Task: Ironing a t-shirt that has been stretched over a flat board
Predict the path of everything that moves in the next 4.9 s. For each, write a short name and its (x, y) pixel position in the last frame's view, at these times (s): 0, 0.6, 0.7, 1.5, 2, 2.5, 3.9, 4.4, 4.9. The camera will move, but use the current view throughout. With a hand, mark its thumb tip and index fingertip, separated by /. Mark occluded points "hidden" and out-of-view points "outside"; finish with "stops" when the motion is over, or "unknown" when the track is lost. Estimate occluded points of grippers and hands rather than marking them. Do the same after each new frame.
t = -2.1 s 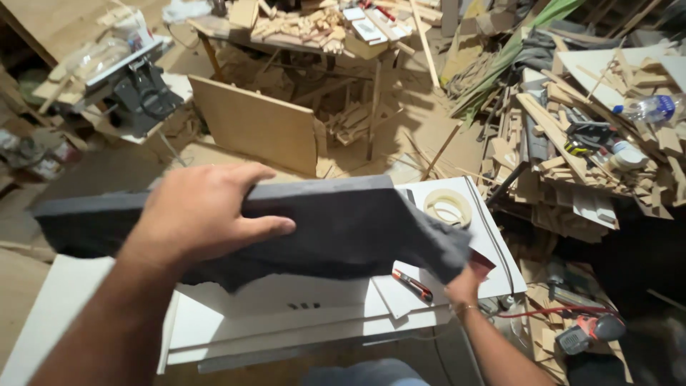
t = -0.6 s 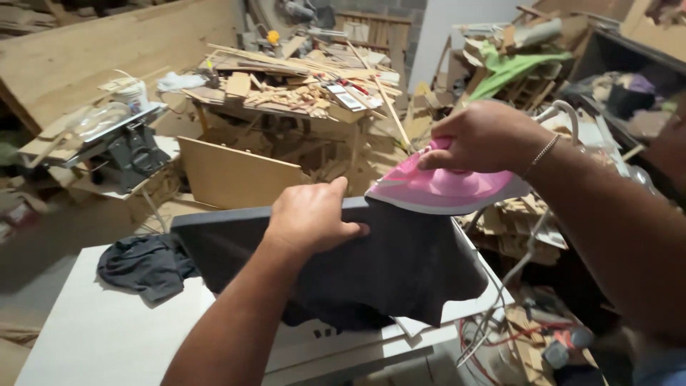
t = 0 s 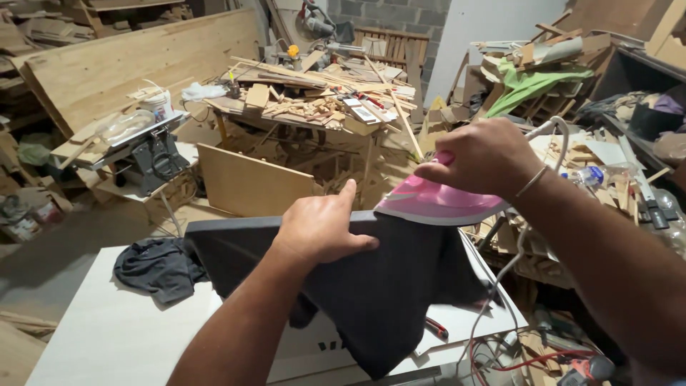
pink clothes iron: (445, 197) (424, 201) (422, 200) (373, 203) (359, 204) (419, 201) stops
left hand: (372, 245)/(346, 183) (317, 230)/(309, 219) (306, 232)/(297, 222) (303, 240)/(305, 205) (311, 227)/(300, 178) (306, 235)/(305, 213) (304, 240)/(295, 237) stops
right hand: (421, 173)/(450, 165) (398, 174)/(428, 168) (396, 169)/(426, 167) (346, 166)/(384, 170) (327, 167)/(366, 171) (393, 169)/(429, 169) stops

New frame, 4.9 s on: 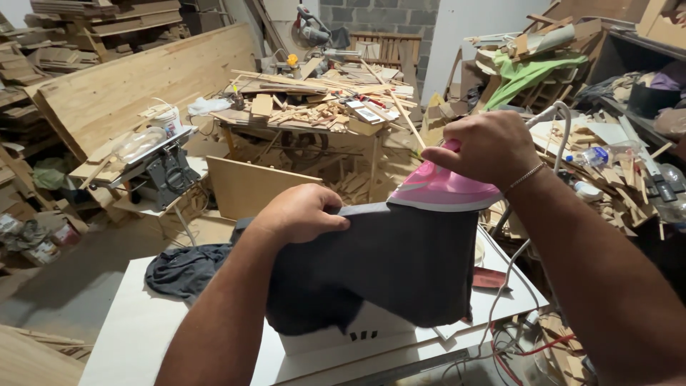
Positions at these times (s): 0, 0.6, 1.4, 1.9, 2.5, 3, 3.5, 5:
left hand: (348, 223)/(339, 221) (347, 220)/(340, 216) (346, 221)/(339, 216) (347, 220)/(338, 216) (346, 220)/(337, 217) (347, 220)/(338, 217) (347, 221)/(338, 217) (347, 223)/(345, 204)

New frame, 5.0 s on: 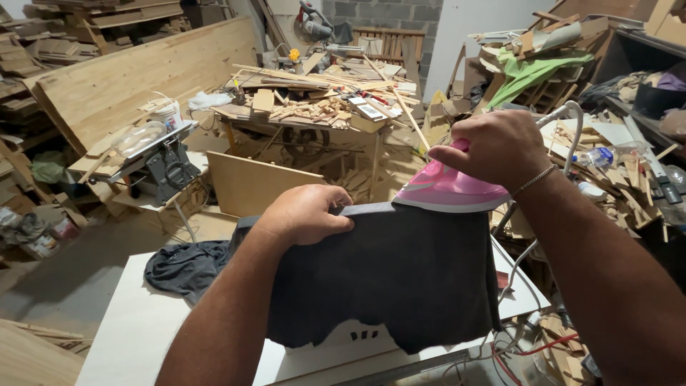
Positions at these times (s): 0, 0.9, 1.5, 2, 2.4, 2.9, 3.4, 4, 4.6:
pink clothes iron: (458, 186) (457, 185) (457, 185) (457, 184) (457, 184) (457, 183) (456, 184) (433, 187) (374, 191)
left hand: (351, 226)/(348, 206) (350, 224)/(347, 204) (350, 224)/(348, 204) (351, 223)/(348, 203) (350, 223)/(348, 202) (350, 223)/(348, 203) (350, 222)/(349, 203) (359, 212)/(351, 180) (323, 151)/(332, 139)
right hand: (436, 152)/(469, 149) (435, 151)/(468, 149) (435, 151)/(469, 148) (435, 151)/(469, 148) (434, 151)/(469, 148) (435, 151)/(468, 147) (435, 151)/(468, 147) (407, 152)/(440, 153) (342, 154)/(378, 158)

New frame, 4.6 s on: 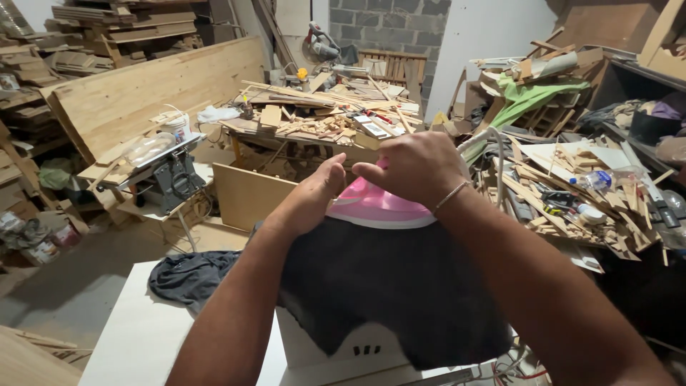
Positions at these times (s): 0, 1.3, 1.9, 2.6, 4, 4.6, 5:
pink clothes iron: (386, 204) (383, 204) (382, 204) (382, 203) (382, 203) (415, 200) (451, 199)
left hand: (339, 165)/(345, 154) (346, 169)/(350, 163) (346, 168)/(349, 161) (345, 168)/(350, 162) (346, 171)/(351, 164) (353, 186)/(355, 178) (358, 211)/(358, 209)
right hand: (357, 168)/(390, 173) (356, 170)/(386, 169) (353, 167)/(387, 169) (352, 165)/(388, 167) (354, 168)/(390, 173) (386, 169)/(417, 172) (430, 173)/(460, 170)

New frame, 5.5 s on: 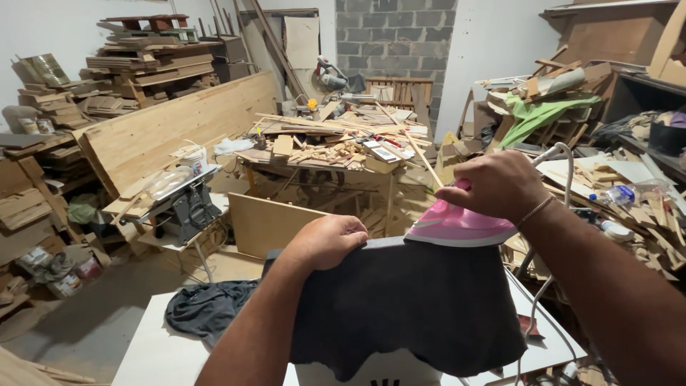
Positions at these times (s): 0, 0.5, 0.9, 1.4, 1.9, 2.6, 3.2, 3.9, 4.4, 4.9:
left hand: (365, 237)/(364, 236) (367, 240)/(366, 235) (371, 241)/(366, 236) (371, 259)/(365, 246) (369, 259)/(365, 248) (371, 261)/(363, 251) stops

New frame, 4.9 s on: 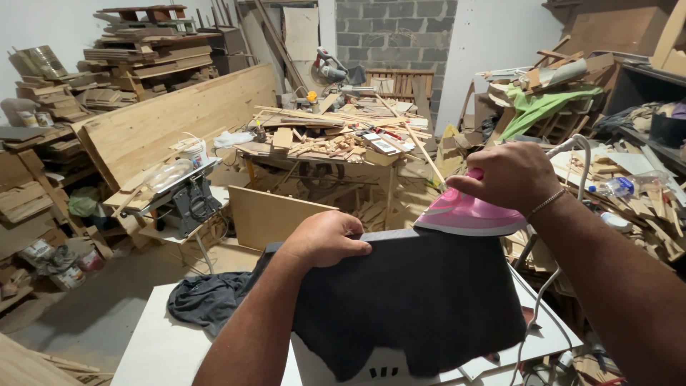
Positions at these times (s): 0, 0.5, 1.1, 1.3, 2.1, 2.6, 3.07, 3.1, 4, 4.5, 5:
pink clothes iron: (475, 211) (475, 211) (476, 211) (475, 211) (467, 214) (426, 219) (389, 223) (388, 223) (465, 213) (493, 210) (448, 212)
left hand: (371, 250)/(362, 242) (370, 250)/(362, 242) (370, 249)/(361, 242) (371, 250)/(362, 241) (370, 250)/(362, 242) (372, 217)/(361, 196) (347, 187)/(350, 177) (347, 187)/(350, 177) (366, 247)/(359, 236) (363, 247)/(360, 237) (373, 215)/(367, 202)
right hand: (455, 182)/(484, 179) (455, 181)/(483, 180) (456, 181)/(484, 179) (456, 182)/(485, 179) (446, 184)/(475, 180) (397, 184)/(432, 187) (359, 189)/(395, 192) (356, 189)/(394, 191) (442, 184)/(471, 182) (468, 180)/(503, 181) (423, 183)/(454, 183)

